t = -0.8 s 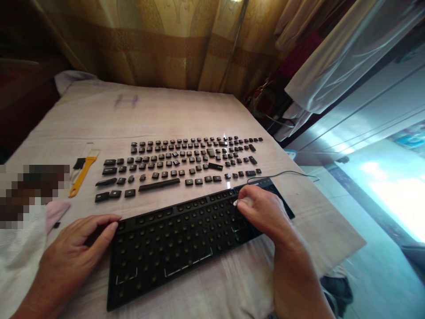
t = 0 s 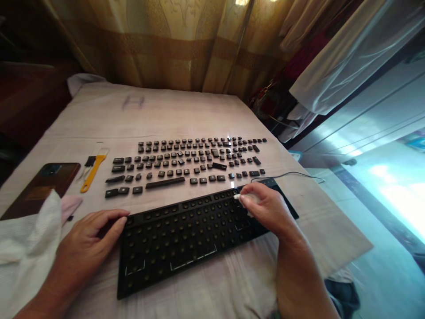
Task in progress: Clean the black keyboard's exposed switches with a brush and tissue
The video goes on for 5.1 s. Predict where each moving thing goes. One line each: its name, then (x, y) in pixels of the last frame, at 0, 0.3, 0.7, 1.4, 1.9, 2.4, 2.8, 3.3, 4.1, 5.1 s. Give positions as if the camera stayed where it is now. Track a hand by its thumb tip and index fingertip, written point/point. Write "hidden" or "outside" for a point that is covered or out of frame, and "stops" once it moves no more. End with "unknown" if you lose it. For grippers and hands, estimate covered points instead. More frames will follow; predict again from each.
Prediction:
small wad of white tissue: (238, 197) (207, 212) (156, 235) (134, 240) (144, 240) (154, 237) (173, 228) (198, 218) (228, 207) (241, 203)
right hand: (242, 196)/(241, 198) (211, 214)/(207, 212) (163, 236)/(156, 237) (145, 241)/(143, 248) (153, 238)/(147, 238) (163, 237)/(159, 239) (183, 226)/(180, 225) (206, 218)/(202, 219) (235, 206)/(232, 206) (247, 202)/(246, 203)

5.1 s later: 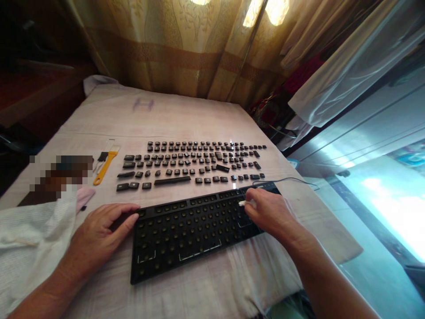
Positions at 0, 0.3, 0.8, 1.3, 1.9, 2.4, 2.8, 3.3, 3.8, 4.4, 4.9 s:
small wad of white tissue: (243, 203) (244, 202) (229, 208) (161, 237) (149, 240) (152, 230) (147, 224) (149, 232) (160, 237) (156, 250) (143, 262)
right hand: (249, 202)/(248, 203) (249, 201)/(247, 202) (235, 208)/(231, 207) (171, 236)/(167, 242) (157, 240)/(156, 244) (159, 230)/(155, 232) (154, 224)/(155, 230) (153, 239)/(155, 247) (167, 240)/(156, 238) (166, 254)/(158, 257) (155, 264)/(143, 270)

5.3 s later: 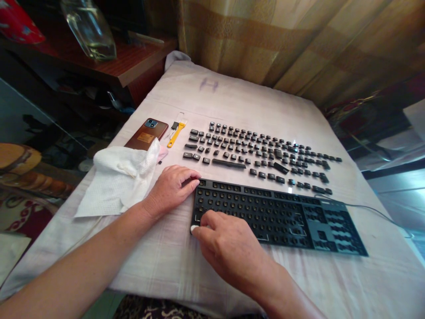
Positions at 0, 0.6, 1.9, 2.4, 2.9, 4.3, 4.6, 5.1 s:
small wad of white tissue: (194, 229) (216, 228) (223, 236) (241, 238) (254, 239) (309, 244) (311, 243) (322, 241)
right hand: (204, 234)/(202, 243) (224, 231)/(216, 234) (233, 233)/(230, 236) (253, 236)/(246, 236) (265, 238)/(261, 239) (323, 244)/(314, 243) (326, 245)/(317, 244) (336, 244)/(328, 244)

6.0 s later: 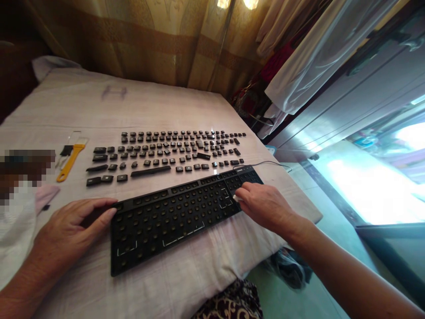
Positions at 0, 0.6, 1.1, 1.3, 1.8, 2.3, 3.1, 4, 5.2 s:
small wad of white tissue: (236, 198) (231, 202) (241, 209) (243, 209) (245, 208) (236, 209) (245, 205) (101, 238) (158, 194)
left hand: (113, 211)/(113, 205) (113, 212)/(113, 205) (111, 211)/(112, 206) (113, 211)/(113, 204) (111, 212)/(111, 205) (112, 212)/(112, 205) (112, 210)/(114, 204) (60, 227)/(77, 225) (91, 216)/(105, 209)
right hand: (243, 198)/(241, 201) (236, 203)/(234, 206) (243, 209)/(232, 203) (243, 211)/(232, 205) (244, 209)/(235, 204) (236, 209)/(227, 203) (240, 204)/(236, 197) (78, 237)/(101, 225) (145, 193)/(151, 185)

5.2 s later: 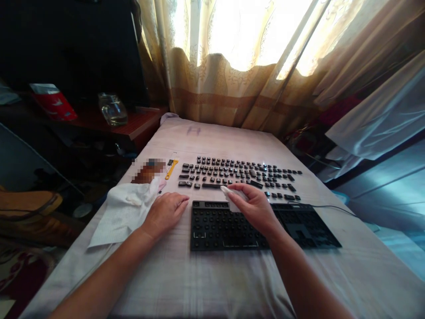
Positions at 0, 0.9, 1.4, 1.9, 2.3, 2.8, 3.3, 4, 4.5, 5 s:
small wad of white tissue: (232, 198) (205, 214) (205, 222) (204, 227) (210, 226) (217, 224) (225, 223) (224, 227) (223, 227) (204, 223)
left hand: (185, 201)/(189, 201) (196, 199)/(196, 202) (196, 200)/(197, 202) (196, 200)/(196, 202) (198, 207)/(203, 203) (201, 213)/(205, 214) (195, 199)/(195, 204) (203, 214)/(205, 216) (183, 188)/(182, 192) (194, 205)/(198, 202)
right hand: (227, 193)/(226, 191) (209, 215)/(207, 221) (209, 222)/(205, 228) (209, 231)/(208, 237) (215, 226)/(211, 232) (223, 223)/(218, 227) (232, 224)/(226, 226) (230, 226)/(225, 230) (228, 226)/(224, 230) (209, 226)/(205, 228)

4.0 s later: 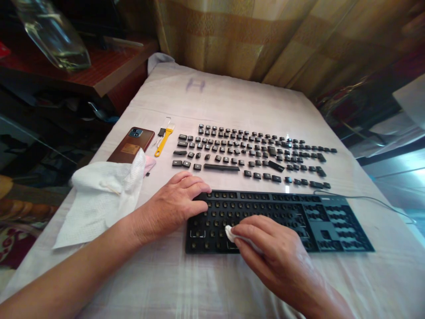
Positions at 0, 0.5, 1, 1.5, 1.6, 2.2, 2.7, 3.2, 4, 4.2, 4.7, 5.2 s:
small wad of white tissue: (230, 232) (229, 233) (203, 219) (203, 231) (205, 231) (210, 220) (228, 220) (247, 221) (274, 219) (279, 220) (297, 220) (299, 218)
left hand: (202, 206)/(204, 209) (174, 173)/(174, 176) (190, 195)/(195, 189) (191, 195)/(195, 189) (191, 195)/(195, 189) (193, 195)/(195, 189) (192, 195)/(194, 188) (192, 195)/(194, 188) (188, 194)/(193, 186) (186, 193)/(193, 186) stops
right hand: (239, 234)/(231, 237) (236, 234)/(229, 236) (209, 224)/(204, 225) (209, 237)/(208, 245) (209, 232)/(207, 238) (218, 223)/(214, 228) (237, 221)/(231, 224) (256, 220)/(247, 223) (284, 222)/(274, 223) (289, 221)/(280, 223) (305, 220)/(295, 222) (307, 216)/(297, 218)

